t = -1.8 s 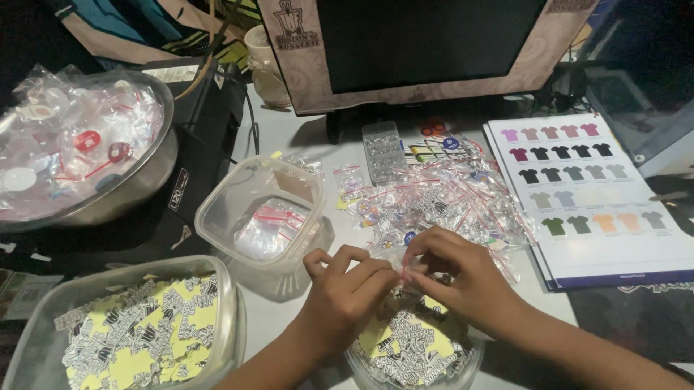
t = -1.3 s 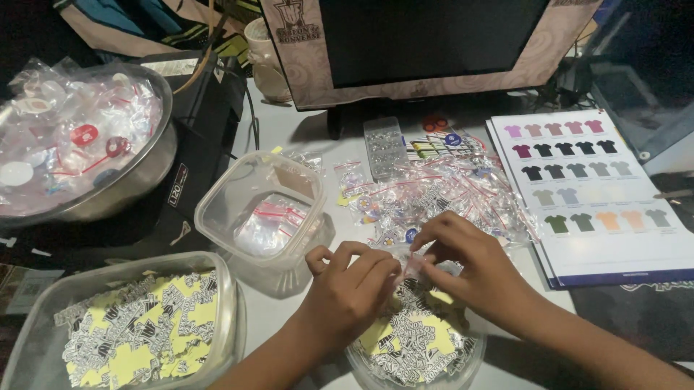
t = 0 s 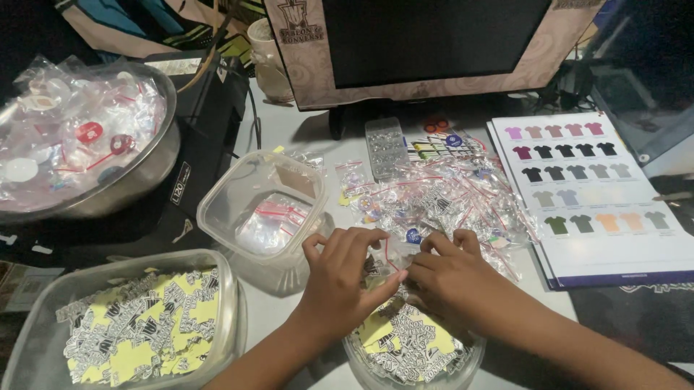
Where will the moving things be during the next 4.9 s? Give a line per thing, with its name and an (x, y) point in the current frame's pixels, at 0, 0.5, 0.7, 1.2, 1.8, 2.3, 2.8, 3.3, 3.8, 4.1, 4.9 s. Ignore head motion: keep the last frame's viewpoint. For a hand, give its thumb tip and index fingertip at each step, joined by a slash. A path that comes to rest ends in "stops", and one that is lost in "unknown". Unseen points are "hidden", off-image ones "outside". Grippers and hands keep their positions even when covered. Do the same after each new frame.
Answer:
small clear zip bag with red seal: (384, 257) (384, 256) (386, 257) (391, 261) (404, 267) (404, 269) (402, 266) (408, 273) (402, 266) stops
black-and-white logo sticker: hidden (414, 245) (416, 237) (407, 256) (405, 268) hidden hidden hidden hidden hidden hidden
left hand: (401, 275)/(386, 242) (400, 273)/(386, 242) (405, 278)/(389, 243) (405, 273)/(388, 243) (409, 280)/(398, 250) (419, 294)/(403, 250) (393, 272)/(392, 267) (401, 282)/(395, 276) (399, 276)/(391, 266) (405, 283)/(397, 264) (391, 265)/(391, 249)
right hand: (408, 296)/(412, 284) (429, 250)/(421, 239) (429, 245)/(431, 237) (412, 265)/(419, 264) (410, 270)/(422, 273) (411, 268)/(420, 265) (412, 269)/(421, 265) (412, 282)/(429, 270) (415, 268)/(422, 266) (414, 267)/(426, 267) (416, 260)/(423, 264)

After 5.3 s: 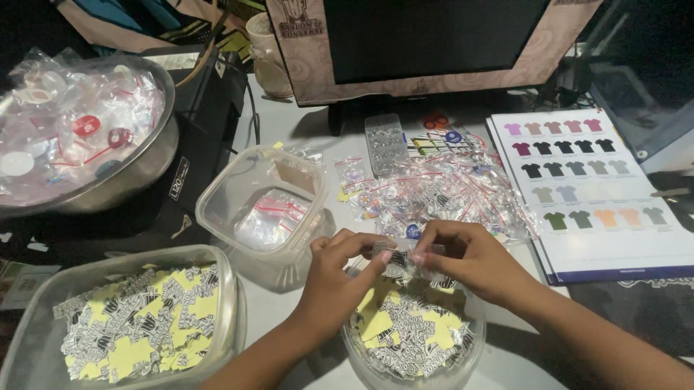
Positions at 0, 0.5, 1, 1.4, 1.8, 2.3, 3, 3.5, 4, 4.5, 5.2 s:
small clear zip bag with red seal: (398, 261) (399, 258) (389, 259) (389, 269) (393, 268) (389, 258) (398, 260) (412, 265) (420, 274) (403, 252) (402, 262)
black-and-white logo sticker: hidden hidden hidden hidden (424, 251) (417, 241) (404, 259) (404, 257) (403, 255) (403, 253) (401, 262)
left hand: (388, 258)/(390, 245) (419, 296)/(402, 235) (404, 277)/(390, 244) (408, 287)/(406, 251) (415, 294)/(400, 247) (410, 280)/(393, 237) (412, 276)/(394, 237) (420, 280)/(411, 249) (426, 287)/(421, 253) (394, 261)/(378, 213) (391, 256)/(390, 243)
right hand: (414, 261)/(418, 262) (412, 267)/(412, 245) (420, 264)/(424, 254) (441, 282)/(441, 275) (434, 239)/(432, 233) (430, 244)/(431, 223) (417, 263)/(407, 248) (412, 263)/(402, 250) (416, 269)/(405, 262) (423, 255)/(434, 254) (418, 264)/(421, 261)

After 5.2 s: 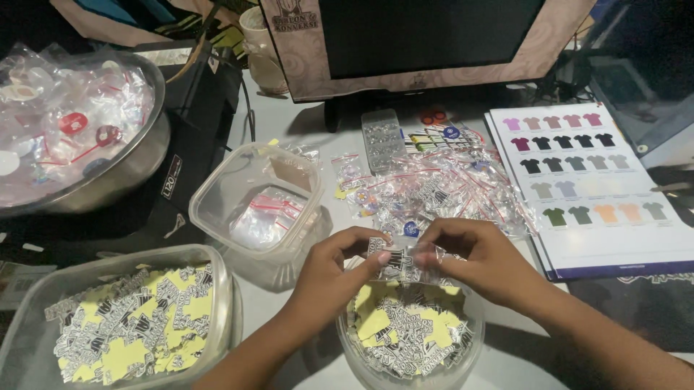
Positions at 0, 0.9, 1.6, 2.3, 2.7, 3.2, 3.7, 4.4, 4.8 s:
small clear zip bag with red seal: (399, 261) (407, 266) (399, 257) (402, 262) (398, 256) (396, 259) (406, 254) (500, 204) (434, 226)
black-and-white logo sticker: (398, 261) (404, 267) (397, 259) (401, 264) (394, 257) (395, 258) (406, 249) hidden hidden
left hand: (388, 255)/(386, 241) (398, 270)/(396, 257) (394, 268)/(390, 241) (394, 270)/(396, 241) (379, 251)/(374, 232) (384, 258)/(380, 240) (389, 255)/(386, 235) (366, 254)/(366, 231) (372, 279)/(375, 265)
right hand: (415, 263)/(418, 260) (409, 264)/(420, 264) (416, 259)/(425, 260) (417, 263)/(420, 264) (415, 259)/(410, 251) (414, 251)/(410, 259) (433, 229)/(416, 233) (517, 165)/(500, 170) (479, 178)/(467, 166)

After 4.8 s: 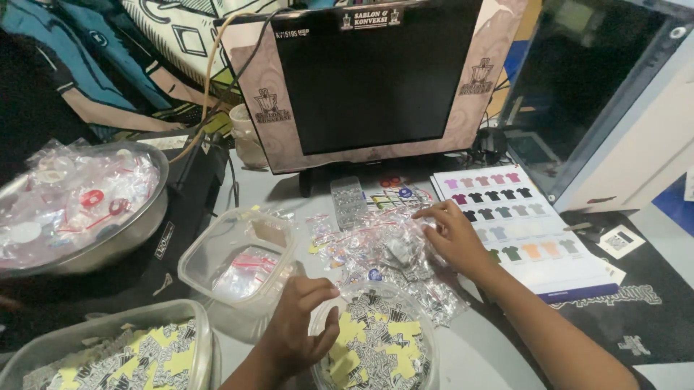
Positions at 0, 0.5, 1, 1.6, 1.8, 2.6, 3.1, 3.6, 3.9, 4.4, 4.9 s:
small clear zip bag with red seal: hidden hidden hidden hidden (260, 241) (361, 286) (361, 300) (363, 302) (364, 304) (364, 308) (365, 290)
left hand: (335, 311)/(335, 296) (281, 299)/(291, 297) (246, 288)/(258, 274) (252, 275)/(256, 274) (238, 247)/(249, 247) (344, 293)/(353, 280) (343, 297)/(357, 282) (358, 306)/(355, 303) (358, 310)/(356, 307) (360, 309)/(354, 313) (378, 309)/(358, 310)
right hand: (422, 226)/(413, 218) (420, 232)/(420, 214) (403, 250)/(405, 235) (401, 252)/(401, 233) (400, 252)/(400, 234) (382, 290)/(379, 280) (381, 309)/(369, 294) (377, 315)/(368, 293) (375, 312)/(372, 304) (374, 313)/(363, 304) (371, 294)/(379, 297)

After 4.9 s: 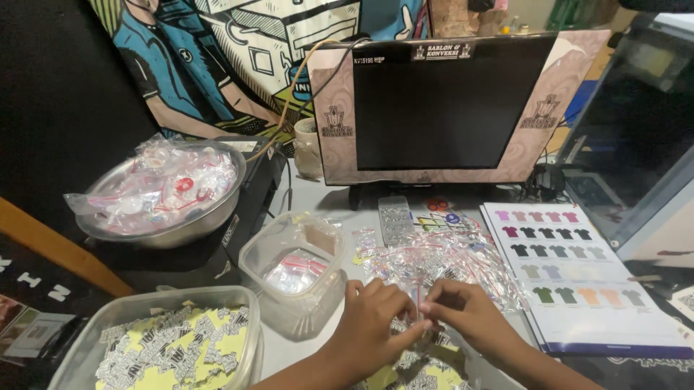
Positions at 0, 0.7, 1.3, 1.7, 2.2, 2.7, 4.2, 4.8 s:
small clear zip bag with red seal: (414, 304) (419, 320) (414, 314) (416, 314) (415, 322) (413, 312) (411, 307) (409, 308)
left hand: (428, 324)/(407, 322) (419, 344)/(412, 341) (411, 338)/(397, 344) (410, 337)/(401, 343) (416, 341)/(391, 338) (411, 316)/(402, 316) (418, 326)/(406, 281) (418, 327)/(408, 291)
right hand: (419, 310)/(426, 315) (416, 335)/(422, 340) (416, 335)/(431, 345) (418, 336)/(435, 347) (423, 330)/(422, 326) (427, 317)/(436, 314) (427, 317)/(423, 321) (428, 312)/(425, 322)

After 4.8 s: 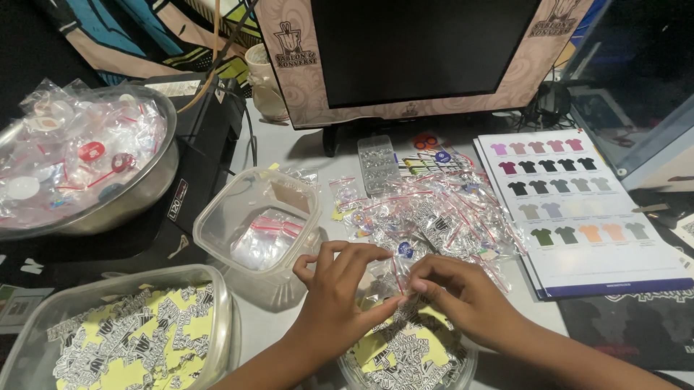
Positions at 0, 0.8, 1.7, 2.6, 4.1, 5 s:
small clear zip bag with red seal: (391, 280) (388, 279) (380, 272) stops
logo sticker with yellow backing: hidden hidden (410, 290) (422, 271) stops
left hand: (403, 301)/(389, 261) (399, 297)/(387, 263) (394, 288)/(382, 253) stops
right hand: (414, 283)/(410, 293) (422, 320)/(425, 301) (422, 282)/(422, 285) (415, 360)/(404, 328) (415, 343)/(393, 337) (422, 337)/(427, 333)

